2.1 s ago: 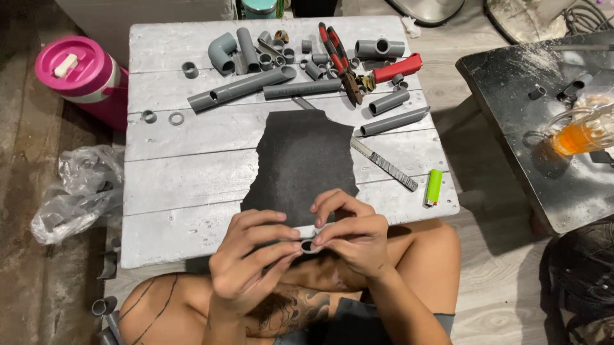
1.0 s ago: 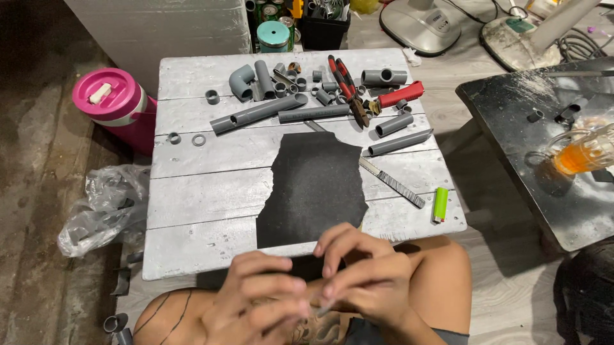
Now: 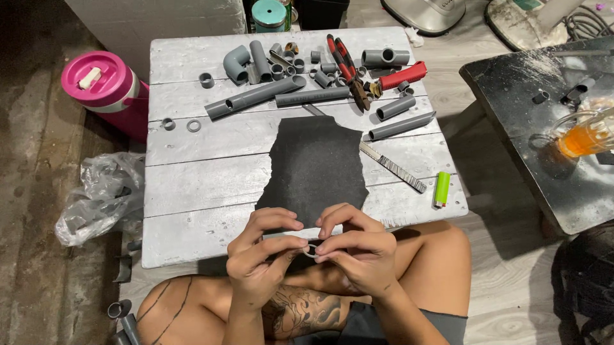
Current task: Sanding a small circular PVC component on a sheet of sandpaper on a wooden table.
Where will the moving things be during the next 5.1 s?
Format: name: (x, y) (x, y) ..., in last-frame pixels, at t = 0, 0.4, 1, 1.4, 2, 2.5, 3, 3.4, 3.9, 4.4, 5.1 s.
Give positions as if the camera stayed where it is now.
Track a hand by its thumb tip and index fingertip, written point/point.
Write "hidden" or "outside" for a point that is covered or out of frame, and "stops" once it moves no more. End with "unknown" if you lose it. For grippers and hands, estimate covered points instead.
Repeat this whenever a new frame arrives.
small thin gray PVC ring: (312, 250) (312, 251) (312, 242) (295, 214) hidden hidden hidden hidden (315, 230) (364, 272) (415, 273)
left hand: (302, 242)/(303, 242) (307, 244)/(310, 241) (302, 237)/(303, 236) (264, 207)/(268, 192) (276, 210)/(275, 189) (275, 211)/(274, 189) (276, 210)/(274, 190) (274, 212)/(273, 189) (308, 235)/(309, 216) (353, 278)/(368, 270) (421, 285)/(425, 281)
right hand: (319, 250)/(317, 252) (316, 254)/(316, 257) (316, 242)/(315, 245) (298, 217)/(293, 215) (301, 218)/(294, 213) (311, 224)/(304, 218) (311, 222)/(303, 213) (310, 224)/(306, 217) (326, 226)/(319, 228) (368, 264)/(359, 268) (408, 266)/(402, 269)

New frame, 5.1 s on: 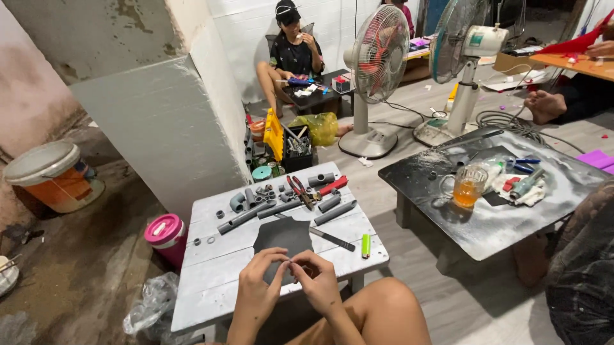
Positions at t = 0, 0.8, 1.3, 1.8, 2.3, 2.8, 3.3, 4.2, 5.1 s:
small thin gray PVC ring: (290, 263) (311, 259) (302, 267) (296, 258) hidden hidden hidden hidden (315, 328)
left hand: (286, 263)/(289, 261) (291, 261)/(289, 253) (297, 263)/(298, 261) (294, 259)/(296, 259) (277, 263)/(280, 259) (268, 261)/(270, 255) (270, 275)/(251, 263) (267, 262)/(252, 249) (223, 270)/(223, 270)
right hand: (291, 264)/(290, 266) (309, 260)/(309, 259) (302, 268)/(303, 271) (298, 259)/(295, 252) (285, 254)/(286, 253) (285, 254)/(286, 251) (308, 252)/(305, 246) (299, 243)/(304, 241) (374, 223)/(379, 212)

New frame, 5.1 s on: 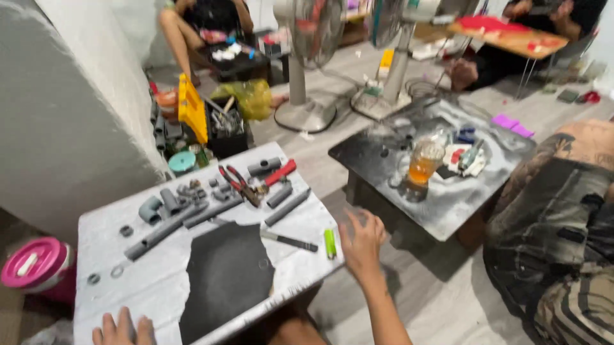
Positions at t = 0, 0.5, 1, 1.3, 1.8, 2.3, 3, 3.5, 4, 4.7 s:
small thin gray PVC ring: (264, 264) (264, 264) (264, 264) (264, 264) (264, 264) (264, 264) (264, 264) (264, 264) outside hidden
low white wooden table: (200, 251) (209, 276) (229, 327) (224, 339) (237, 307) (234, 310) (222, 334) stops
green lighter: (330, 242) (330, 242) (330, 242) (330, 242) outside outside stops
short wide gray PVC pipe with side hole: (265, 168) (265, 168) (265, 168) (265, 168) (265, 168) (265, 168) (289, 216) (287, 228) (269, 257) (269, 257)
right hand: (342, 226)/(345, 211) (347, 246)/(336, 234) (384, 288)/(378, 274) (399, 324)/(387, 298) outside (335, 340)/(324, 331) (300, 223)/(296, 218) (306, 220)/(284, 212) outside outside

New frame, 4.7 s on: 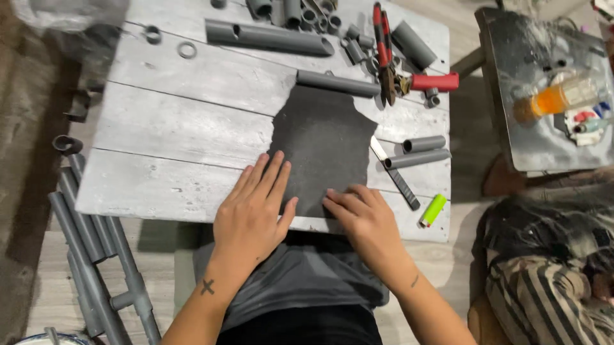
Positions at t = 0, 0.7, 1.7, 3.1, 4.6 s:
right hand: (336, 207)/(326, 204) (354, 172)/(343, 169) (331, 206)/(320, 202) (318, 187)/(312, 188) (345, 181)/(334, 182)

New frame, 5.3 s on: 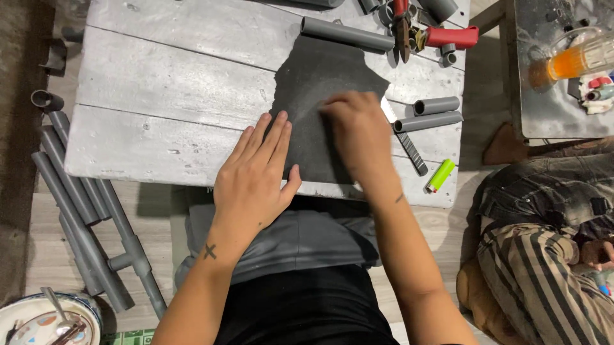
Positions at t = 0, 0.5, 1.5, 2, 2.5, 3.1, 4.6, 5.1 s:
small thin gray PVC ring: hidden hidden hidden hidden (352, 165) (389, 232) (390, 219) (382, 208)
left hand: (294, 165)/(288, 125) (296, 164)/(290, 124) (298, 165)/(292, 125) (301, 166)/(294, 127) (308, 165)/(310, 131) (385, 232)/(382, 226) (380, 216)/(375, 217) (373, 203)/(374, 205)
right hand: (332, 108)/(322, 114) (350, 107)/(342, 111) (361, 123)/(353, 123) (363, 132)/(357, 136) (360, 166)/(357, 169) (405, 230)/(389, 227) (411, 225)/(401, 220) (390, 212)/(402, 203)

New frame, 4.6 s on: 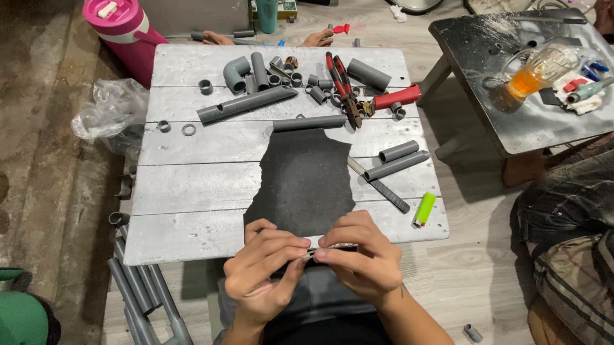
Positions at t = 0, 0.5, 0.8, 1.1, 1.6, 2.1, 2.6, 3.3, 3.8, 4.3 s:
small thin gray PVC ring: (313, 253) (313, 246) (310, 246) (309, 244) (300, 241) (286, 239) (276, 242) (296, 227) (307, 218) (313, 233)
left hand: (307, 253)/(306, 255) (309, 244)/(310, 246) (306, 242)/(308, 242) (305, 248)/(302, 241) (295, 239)/(301, 242) (281, 242)/(285, 249) (271, 244)/(273, 248) (261, 232)/(258, 202) (272, 232)/(270, 207) (309, 238)/(305, 231)
right hand: (326, 254)/(318, 252) (318, 248)/(323, 240) (315, 250)/(317, 244) (316, 245)/(314, 241) (306, 237)/(305, 239) (291, 242)/(291, 237) (282, 241)/(282, 240) (278, 213)/(276, 217) (307, 216)/(304, 218) (316, 230)/(317, 232)

